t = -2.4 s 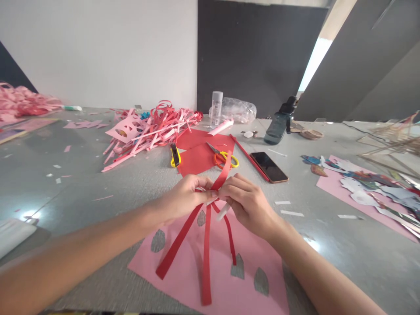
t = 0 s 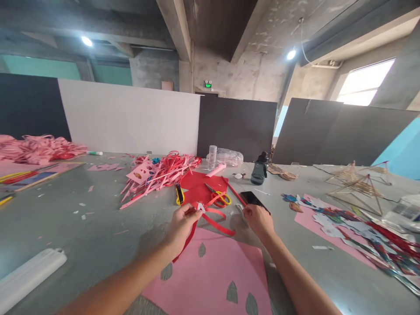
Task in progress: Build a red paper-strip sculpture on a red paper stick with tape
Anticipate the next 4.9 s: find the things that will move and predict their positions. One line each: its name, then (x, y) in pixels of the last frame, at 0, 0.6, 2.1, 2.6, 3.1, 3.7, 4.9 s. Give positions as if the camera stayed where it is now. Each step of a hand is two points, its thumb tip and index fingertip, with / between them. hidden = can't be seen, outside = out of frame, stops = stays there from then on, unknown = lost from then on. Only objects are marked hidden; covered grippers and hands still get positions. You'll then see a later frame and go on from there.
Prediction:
red paper-strip sculpture: (200, 211) (209, 215) (174, 193) (196, 214) (196, 205) (202, 215) (212, 213)
yellow and black utility knife: (179, 194) (179, 194) (179, 194) (199, 191) (221, 188) (292, 245) (254, 246)
left hand: (204, 209)/(202, 209) (209, 216)/(204, 221) (177, 191)/(172, 193) (186, 216)/(192, 209) (195, 208)/(197, 206) (209, 242)/(220, 227) (214, 254)/(220, 226)
right hand: (248, 210)/(244, 214) (214, 218)/(213, 223) (229, 206)/(225, 205) unknown

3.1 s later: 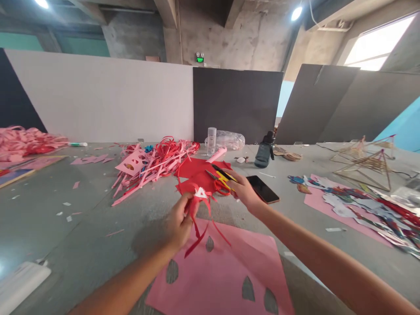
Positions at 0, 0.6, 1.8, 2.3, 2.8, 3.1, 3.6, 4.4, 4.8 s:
red paper-strip sculpture: (199, 198) (206, 208) (217, 204) stops
yellow and black utility knife: (224, 176) (327, 236) (250, 227) (238, 231) (232, 241) (232, 245) (231, 250) (233, 255) (237, 254)
left hand: (199, 202)/(201, 199) (217, 238)/(228, 220) (222, 249)/(227, 218) (227, 248)/(228, 218) (228, 249)/(229, 219) (228, 250)/(228, 219) (227, 248)/(229, 219) (227, 251)/(229, 221) (227, 250)/(230, 223)
right hand: (226, 184)/(221, 174) (320, 242)/(309, 235) (246, 228)/(247, 222) (244, 234)/(239, 224) (238, 241)/(235, 232) (237, 244)/(234, 234) (236, 245)/(233, 239) (239, 253)/(233, 245) (243, 253)/(235, 246)

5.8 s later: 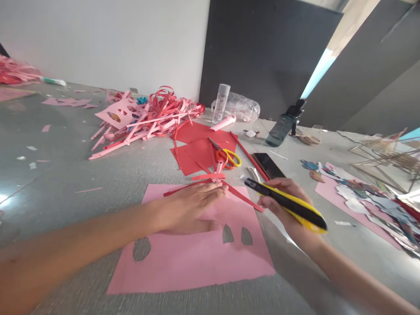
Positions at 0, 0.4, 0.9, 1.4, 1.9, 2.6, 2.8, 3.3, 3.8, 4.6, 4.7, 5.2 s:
yellow and black utility knife: (287, 204) (275, 202) (269, 204) (270, 201) (273, 215) (273, 225) (273, 226) (273, 240) (266, 258) (246, 266) (241, 265) (235, 267)
left hand: (220, 228)/(224, 193) (213, 225)/(225, 195) (214, 225)/(226, 197) (214, 226)/(227, 197) (214, 226)/(230, 201) (214, 226)/(228, 206) (215, 227)/(227, 205) (212, 226)/(227, 203) (215, 228)/(229, 203) (218, 229)/(226, 195) stops
right hand: (263, 199)/(265, 188) (260, 200)/(256, 194) (252, 201)/(248, 196) (252, 204)/(248, 198) (253, 208)/(251, 206) (254, 215)/(250, 211) (254, 216)/(249, 211) (254, 222)/(247, 219) (247, 231)/(246, 229) (235, 233)/(243, 246) (234, 234)/(240, 244) (231, 236)/(236, 245)

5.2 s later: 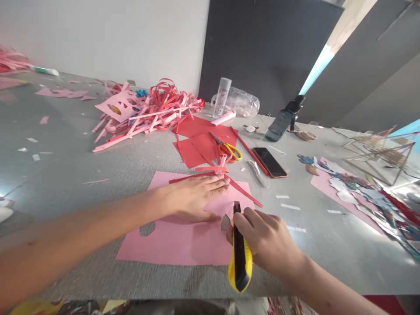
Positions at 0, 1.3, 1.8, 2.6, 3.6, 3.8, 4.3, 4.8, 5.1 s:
yellow and black utility knife: (240, 248) (277, 192) (277, 208) (267, 228) (267, 234) (269, 227) (273, 231) (275, 227) (282, 218)
left hand: (222, 219)/(228, 186) (220, 217)/(228, 186) (222, 218)/(229, 193) (224, 215)/(231, 192) (224, 216)/(230, 192) (224, 214)/(230, 191) (223, 214)/(232, 193) (224, 213)/(234, 197) (225, 215)/(233, 194)
right hand: (236, 221)/(240, 229) (264, 185)/(260, 186) (257, 195)/(254, 196) (249, 209)/(248, 208) (250, 213)/(247, 213) (250, 209)/(247, 208) (252, 212)/(248, 212) (255, 211)/(250, 210) (258, 206)/(254, 203)

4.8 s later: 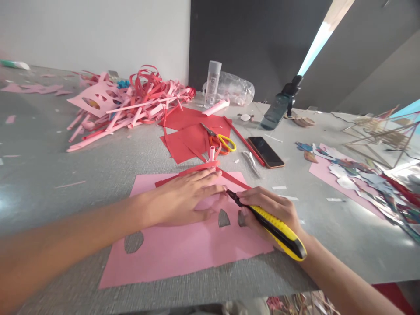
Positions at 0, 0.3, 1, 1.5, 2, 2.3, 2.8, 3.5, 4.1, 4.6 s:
red paper-strip sculpture: (211, 164) (211, 164) (211, 165) (210, 164) (209, 164) (209, 164) (209, 164) (210, 164) (172, 161) (172, 161)
yellow and black utility knife: (270, 225) (277, 214) (296, 197) (289, 190) (291, 191) (289, 193) (275, 195) (274, 196) (271, 260) (264, 264)
pink paper sheet with cutouts: (189, 227) (189, 227) (189, 227) (194, 225) (193, 231) (186, 238) (183, 239) (186, 234) (209, 206) (210, 206)
left hand: (215, 211)/(227, 193) (216, 213)/(225, 189) (216, 214)/(221, 177) (210, 194)/(219, 193) (220, 215)/(233, 201) (222, 222)/(228, 202) (222, 217)/(230, 194) (221, 209)/(224, 193) (213, 213)/(228, 197) (211, 213)/(228, 199)
right hand: (247, 208)/(242, 207) (251, 202)/(246, 199) (269, 179)/(268, 175) (264, 176)/(265, 170) (264, 180)/(270, 170) (257, 183)/(257, 177) (256, 186)/(253, 175) (252, 188)/(251, 175) (251, 233)/(242, 218) (245, 244)/(235, 227)

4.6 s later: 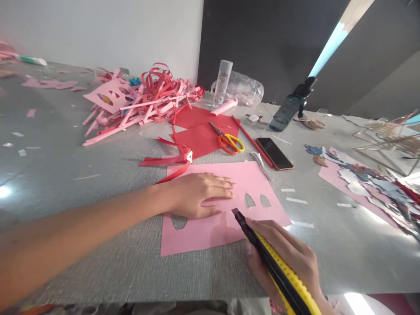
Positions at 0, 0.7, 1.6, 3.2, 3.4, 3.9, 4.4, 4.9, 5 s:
yellow and black utility knife: (276, 264) (248, 270) (245, 273) (255, 293) (295, 247) (280, 235) (283, 241) (289, 243) (292, 245)
right hand: (256, 243)/(246, 226) (238, 252)/(231, 230) (235, 248)/(230, 232) (257, 275)/(238, 264) (261, 236)/(245, 223) (251, 233)/(237, 221) (252, 235)/(239, 224) (259, 236)/(246, 225) (262, 238)/(249, 225)

